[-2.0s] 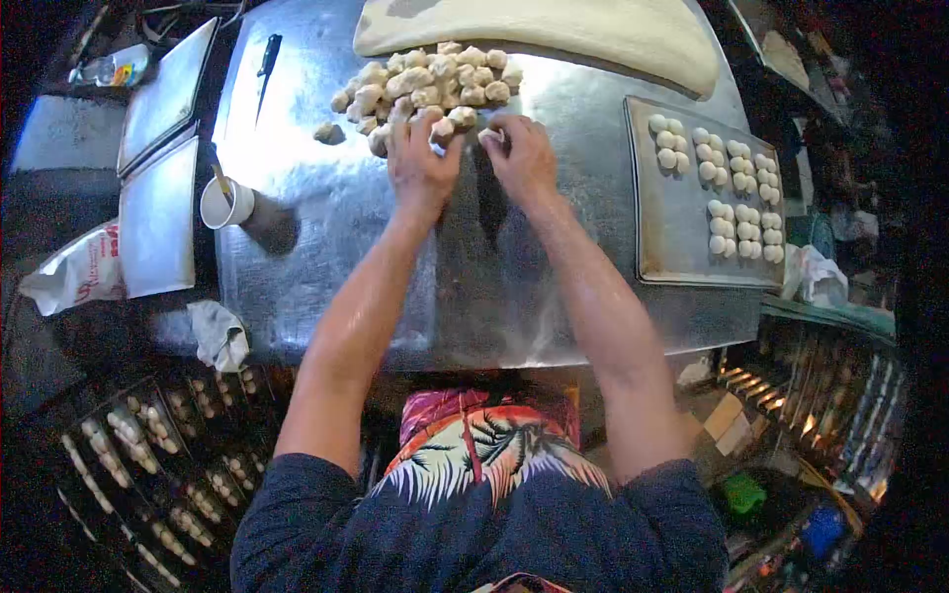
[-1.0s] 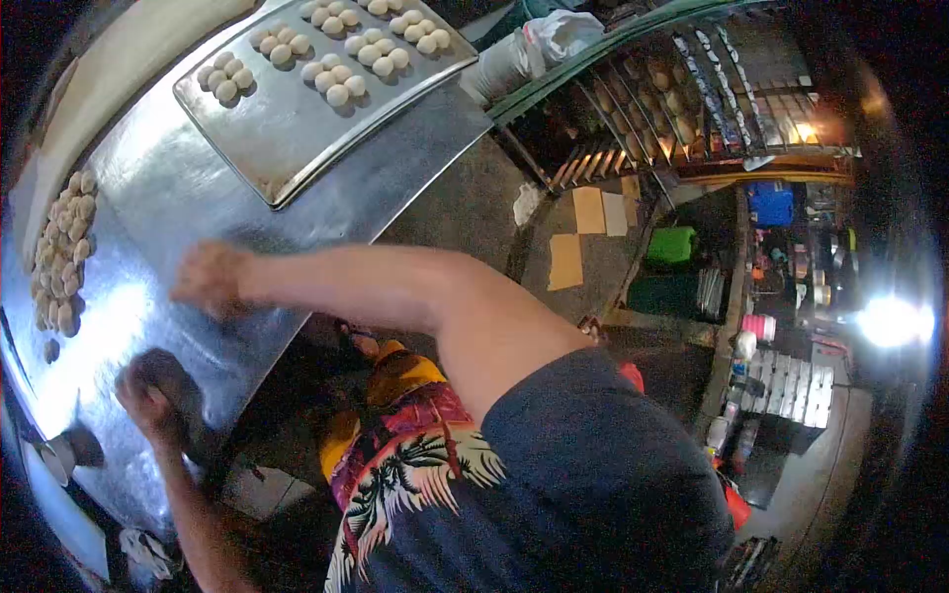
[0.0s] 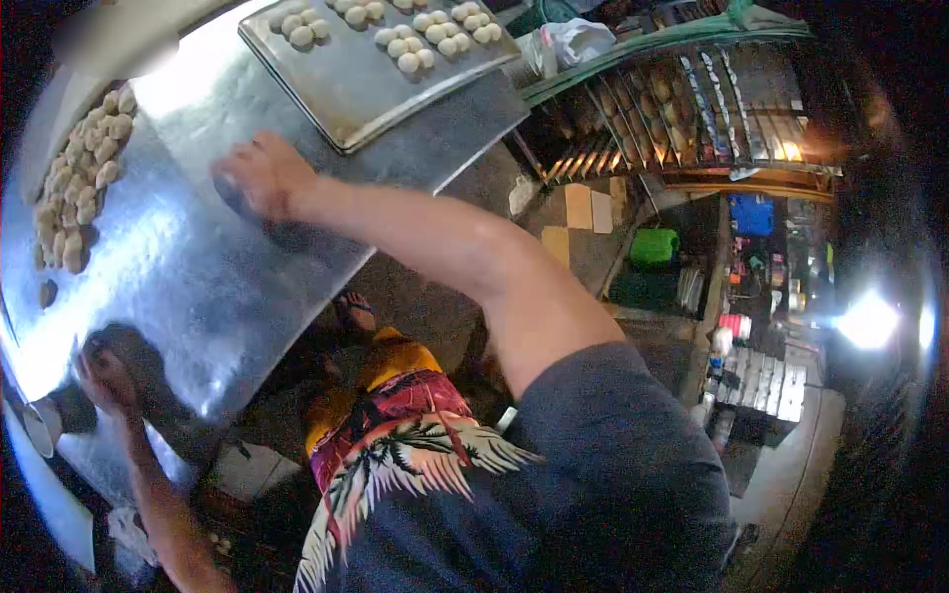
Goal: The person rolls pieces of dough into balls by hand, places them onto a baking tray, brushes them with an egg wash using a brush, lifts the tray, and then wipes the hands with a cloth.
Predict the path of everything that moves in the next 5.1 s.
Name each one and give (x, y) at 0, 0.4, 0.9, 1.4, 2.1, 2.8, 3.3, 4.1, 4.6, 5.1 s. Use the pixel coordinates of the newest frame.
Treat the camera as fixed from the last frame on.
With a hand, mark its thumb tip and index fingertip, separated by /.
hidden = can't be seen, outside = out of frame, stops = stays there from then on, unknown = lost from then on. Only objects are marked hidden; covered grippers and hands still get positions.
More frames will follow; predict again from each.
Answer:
small dough ball: hidden hidden hidden hidden (132, 308) (137, 326) (106, 329) (93, 327) (171, 203) (205, 142)
small dough ball: hidden hidden hidden (119, 142) (268, 154) (251, 171) (243, 138) (230, 138) (242, 143) (224, 130)
left hand: (112, 357)/(107, 339) (96, 359)/(87, 347) (198, 133)/(170, 116) (106, 179)/(97, 174) (133, 322)/(129, 289) (133, 338)/(129, 316) (107, 339)/(104, 317) (95, 332)/(86, 316) (174, 211)/(160, 192) (160, 167)/(149, 149)
right hand: (242, 184)/(219, 172) (216, 153)/(212, 139) (218, 114)/(196, 86) (118, 133)/(117, 119) (254, 182)/(249, 170) (235, 182)/(218, 179) (224, 149)/(208, 143) (214, 155)/(200, 149) (246, 144)/(234, 122) (211, 130)/(199, 114)

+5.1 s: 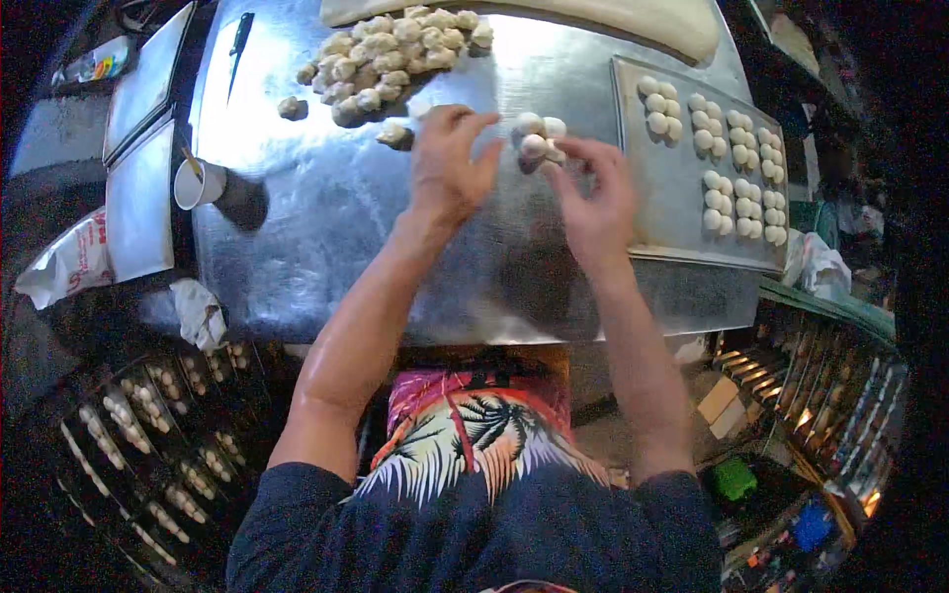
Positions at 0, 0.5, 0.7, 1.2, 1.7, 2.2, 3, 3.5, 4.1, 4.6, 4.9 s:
small dough ball: hidden (402, 131) (388, 131) (334, 251) hidden hidden hidden (324, 249) (535, 166) hidden hidden
small dough ball: hidden hidden hidden (530, 221) hidden hidden hidden (558, 239) (559, 170) hidden hidden
left hand: (491, 141)/(492, 117) (397, 146)/(390, 120) (390, 142)/(379, 121) (350, 249)/(349, 237) (344, 244)/(341, 224) (334, 242)/(336, 228) (325, 239)/(332, 232) (339, 252)/(324, 233) (530, 186)/(552, 143) (388, 266)/(395, 241) (365, 271)/(358, 246)
right hand: (560, 167)/(562, 147) outside outside (521, 234)/(524, 222) (542, 235)/(536, 222) (521, 272)/(512, 254) (530, 235)/(517, 218) (557, 251)/(563, 231) (551, 177)/(577, 154) (642, 181)/(656, 165) (660, 188)/(673, 171)

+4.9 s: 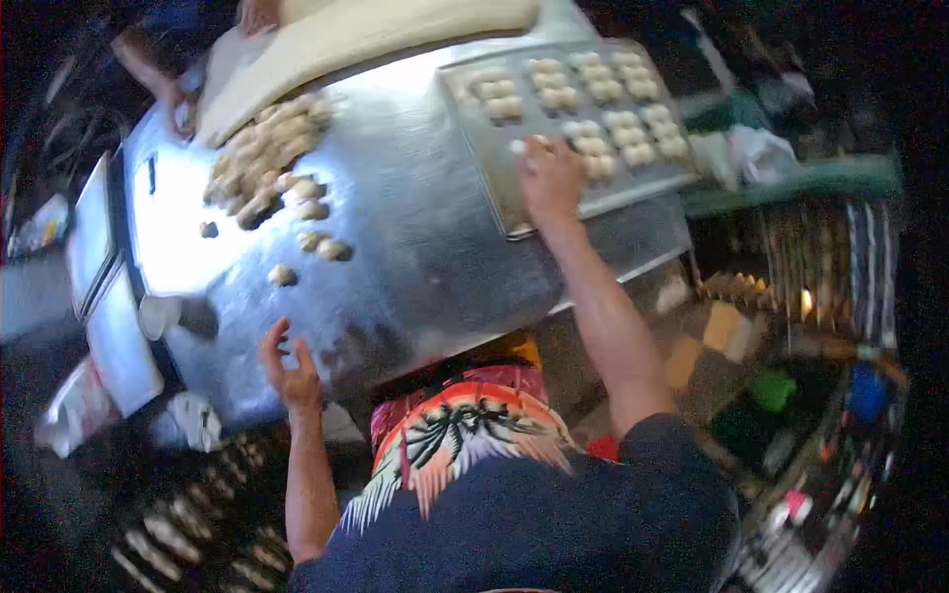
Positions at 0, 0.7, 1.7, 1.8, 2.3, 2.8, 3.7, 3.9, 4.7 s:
white cup of egg wash: (159, 314) (165, 296) (469, 106) (466, 104) (389, 192) (383, 219) (456, 158) (432, 188) (429, 219)
yellow pastry brush: (145, 298) (137, 288) (541, 79) (536, 71) (650, 75) (658, 98) (566, 62) (682, 83) (655, 97)
left hand: (297, 340)/(282, 322) (189, 294)/(132, 296) (491, 129)/(442, 63) (489, 126)/(437, 63) (421, 204)/(348, 166) (411, 237)/(343, 193) (482, 175)/(417, 129) (465, 202)/(388, 161) (463, 234)/(394, 196)
right hand: (518, 164)/(525, 143) (376, 247)/(382, 213) (561, 72)/(551, 79) (553, 63)/(544, 71) (645, 74)/(647, 72) (654, 91)/(653, 98) (576, 54)/(575, 61) (681, 76)/(681, 84) (662, 107)/(666, 103)

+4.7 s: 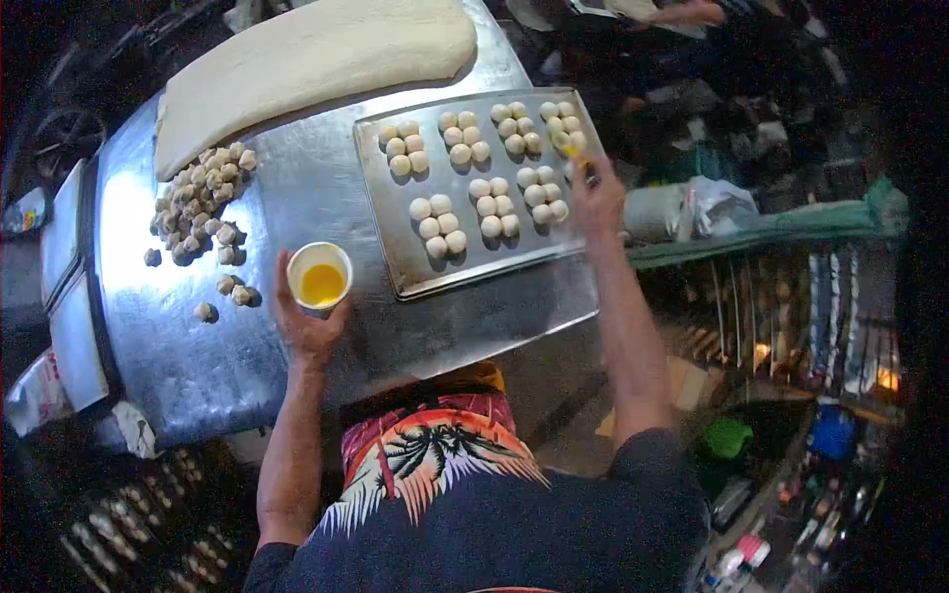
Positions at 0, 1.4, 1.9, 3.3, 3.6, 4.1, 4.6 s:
white cup of egg wash: (319, 276) (377, 239) (335, 264) (340, 283) (367, 291) (373, 286) (346, 302)
yellow pastry brush: (571, 151) (467, 207) (632, 184) (507, 234) (411, 287) (617, 224) (429, 293)
left hand: (349, 292)/(283, 254) (397, 266)/(344, 205) (367, 283)/(296, 239) (364, 303)/(301, 257) (377, 328)/(342, 266) (400, 310)/(343, 257) (382, 329)/(315, 279)
right hand: (577, 162)/(584, 158) (494, 210)/(492, 213) (631, 185)/(633, 187) (522, 261)/(523, 252) (378, 323)/(382, 317) (631, 225)/(630, 230) (432, 342)/(437, 329)

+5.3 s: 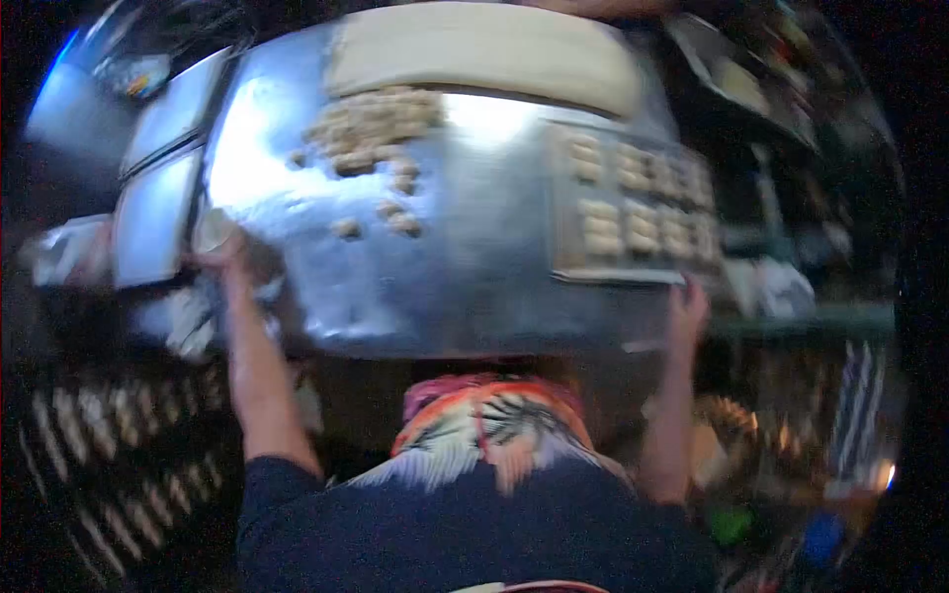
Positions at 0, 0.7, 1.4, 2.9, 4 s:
yellow pastry brush: (390, 248) (211, 213) stops
baking tray with dough balls: (632, 205) (637, 210) (636, 207) outside hidden
left hand: (232, 221)/(190, 225) (561, 248)/(547, 226) (572, 266)/(547, 241) (336, 63)/(335, 39) (197, 313)/(188, 312)
right hand: (675, 289)/(687, 276) (728, 264)/(728, 266) (716, 271)/(718, 271) (464, 271)/(480, 226) (485, 259)/(487, 243)

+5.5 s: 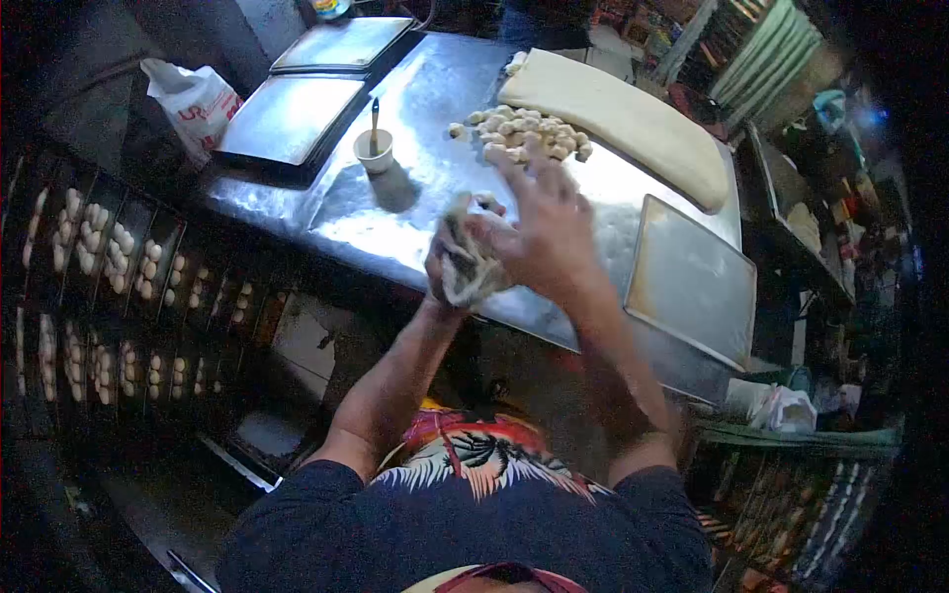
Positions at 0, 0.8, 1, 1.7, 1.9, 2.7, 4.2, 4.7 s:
white cloth: (467, 255) (284, 212) (296, 183) (293, 193) stops
small dough ball: (485, 197) (485, 197) (485, 197) (488, 219) (453, 208) (452, 196) (595, 199) (595, 199)
small dough ball: (535, 215) (535, 215) (537, 213) (566, 239) (588, 252) (590, 239) (604, 218) (608, 191)
left hand: (442, 222)/(483, 203) (264, 183)/(283, 176) (312, 177)/(298, 168) (477, 226)/(496, 210) (451, 209)/(467, 198) (444, 201)/(459, 190) (570, 214)/(577, 187) (500, 213)/(502, 201)
right hand: (466, 225)/(489, 160) (428, 221)/(433, 200) (530, 212)/(531, 199) (565, 238)/(564, 229) (583, 242)/(580, 234) (590, 237)/(587, 223) (594, 233)/(609, 211) (540, 183)/(544, 172)

